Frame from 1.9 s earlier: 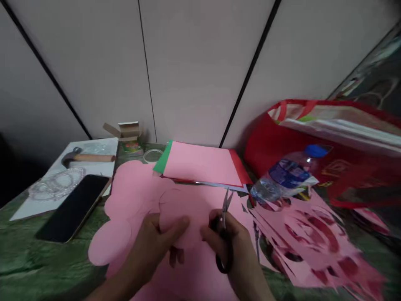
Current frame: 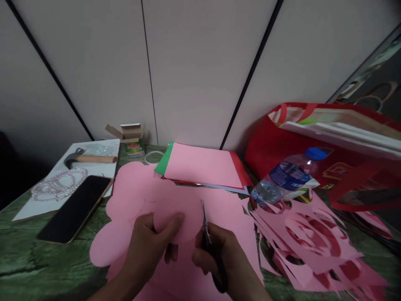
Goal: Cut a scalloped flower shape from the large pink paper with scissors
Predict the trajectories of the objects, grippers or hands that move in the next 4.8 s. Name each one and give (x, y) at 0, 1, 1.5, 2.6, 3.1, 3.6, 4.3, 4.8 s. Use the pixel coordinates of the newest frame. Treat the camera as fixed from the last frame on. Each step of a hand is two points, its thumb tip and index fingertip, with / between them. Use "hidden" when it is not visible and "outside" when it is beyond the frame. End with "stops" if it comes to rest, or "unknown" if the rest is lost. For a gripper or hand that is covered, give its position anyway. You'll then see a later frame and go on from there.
black-handled scissors: (210, 243) (209, 245) (209, 244) (211, 243) (199, 263) (199, 263) (213, 250) (225, 245)
pink paper circle: (178, 214) (174, 212) (176, 217) (175, 212) (141, 191) (137, 183) stops
pink paper sheet with round cutout: (187, 268) (187, 268) (187, 268) (187, 268) (187, 268) (197, 256) (196, 257) (185, 276)
left hand: (182, 213)/(175, 254) (178, 208)/(171, 248) (180, 212)/(173, 252) (180, 210)/(169, 249) (145, 182)/(148, 181) (161, 196)/(155, 185) (162, 188)/(179, 197) (171, 235)/(172, 226)
right hand: (188, 254)/(198, 250) (189, 258)/(198, 255) (189, 258)/(195, 249) (190, 248)/(200, 247) (203, 276)/(193, 259) (205, 274)/(194, 261) (210, 262)/(207, 239) (210, 242)/(218, 231)

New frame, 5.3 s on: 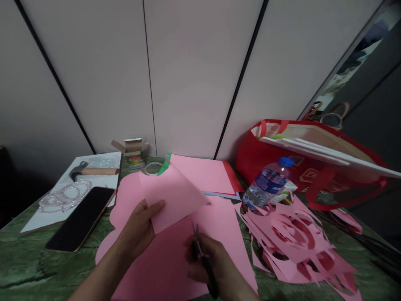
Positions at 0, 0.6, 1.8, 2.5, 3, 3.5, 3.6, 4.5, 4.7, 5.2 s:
black-handled scissors: (214, 241) (208, 238) (199, 226) (204, 234) (204, 233) (206, 233) (206, 233) stops
pink paper sheet with round cutout: (174, 198) (183, 206) (181, 189) (183, 198) (183, 198) (186, 196) (186, 196) (184, 199) stops
left hand: (167, 203)/(169, 196) (181, 213)/(183, 212) (183, 201)/(182, 199) (184, 215)/(181, 207) (188, 220)/(184, 228) (190, 221)/(187, 233) (189, 220)/(186, 234) (190, 224)/(187, 236) stops

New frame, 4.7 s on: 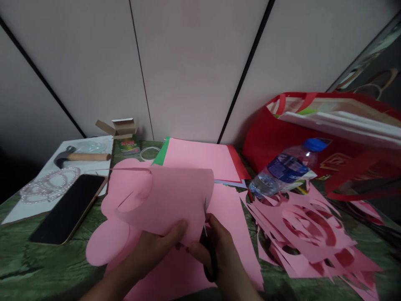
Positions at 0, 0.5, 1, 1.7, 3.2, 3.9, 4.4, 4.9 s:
left hand: (186, 222)/(183, 234) (185, 223)/(181, 234) (186, 223)/(180, 239) (185, 223)/(179, 238) (180, 215)/(178, 210) (181, 215)/(173, 205) (179, 215)/(171, 202) (173, 212)/(170, 200)
right hand: (186, 248)/(194, 227) (186, 250)/(195, 226) (188, 251)/(198, 229) (187, 255)/(195, 230) (185, 254)/(193, 232) (180, 253)/(192, 234) stops

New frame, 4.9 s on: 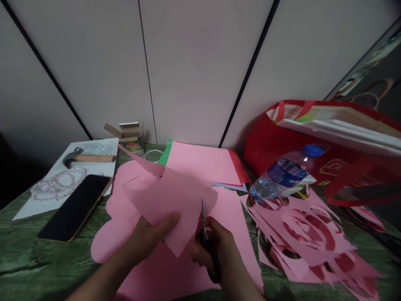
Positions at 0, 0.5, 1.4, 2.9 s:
left hand: (176, 211)/(173, 200) (180, 217)/(176, 218) (181, 218)/(177, 220) (176, 217)/(172, 220)
right hand: (183, 252)/(196, 236) (184, 241)/(193, 225) (187, 235)/(192, 225) (183, 254)/(196, 235)

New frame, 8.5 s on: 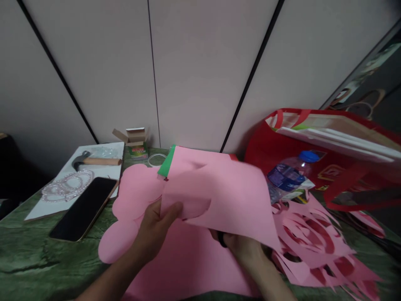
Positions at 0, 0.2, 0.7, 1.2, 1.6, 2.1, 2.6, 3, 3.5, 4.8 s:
black-handled scissors: (222, 239) (213, 249) (205, 240) (207, 238) (212, 239) (214, 232) stops
pink paper sheet with round cutout: (216, 196) (213, 179) (203, 195) (202, 195) (201, 194) (203, 199) (201, 200) (201, 201) stops
left hand: (182, 203)/(185, 215) (177, 198)/(182, 204) (182, 203)/(186, 209) (184, 205)/(189, 200) (184, 206)/(186, 199) (189, 224)/(195, 209) (189, 216)/(194, 210) (190, 221)/(196, 212) (190, 224)/(195, 212) (191, 227)/(196, 219)
right hand: (210, 227)/(208, 226) (205, 262)/(198, 241) (201, 233)/(190, 216) (202, 234)/(196, 225) (205, 232)/(196, 238) (206, 232)/(199, 232) (205, 234)/(199, 234) (200, 239)/(202, 239) (200, 242)/(203, 241) (201, 235)/(204, 240)

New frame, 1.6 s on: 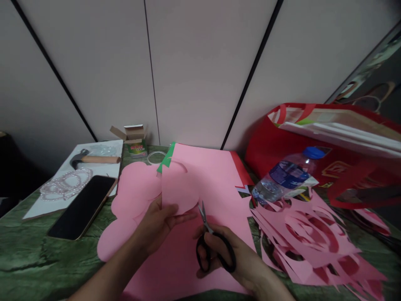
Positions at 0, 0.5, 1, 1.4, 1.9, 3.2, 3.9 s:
pink paper sheet with round cutout: (200, 192) (202, 197) (200, 198) (201, 199) stops
left hand: (183, 204)/(185, 197) (188, 223)/(194, 207) (188, 214)/(193, 208) (189, 220)/(195, 211) (189, 223)/(195, 211) (190, 226)/(196, 218) (189, 228)/(197, 218)
right hand: (204, 231)/(196, 237) (206, 231)/(199, 231) (204, 233)/(198, 233) (199, 238)/(201, 238) (199, 242)/(202, 241) (200, 234)/(203, 239) (201, 236)/(203, 238)

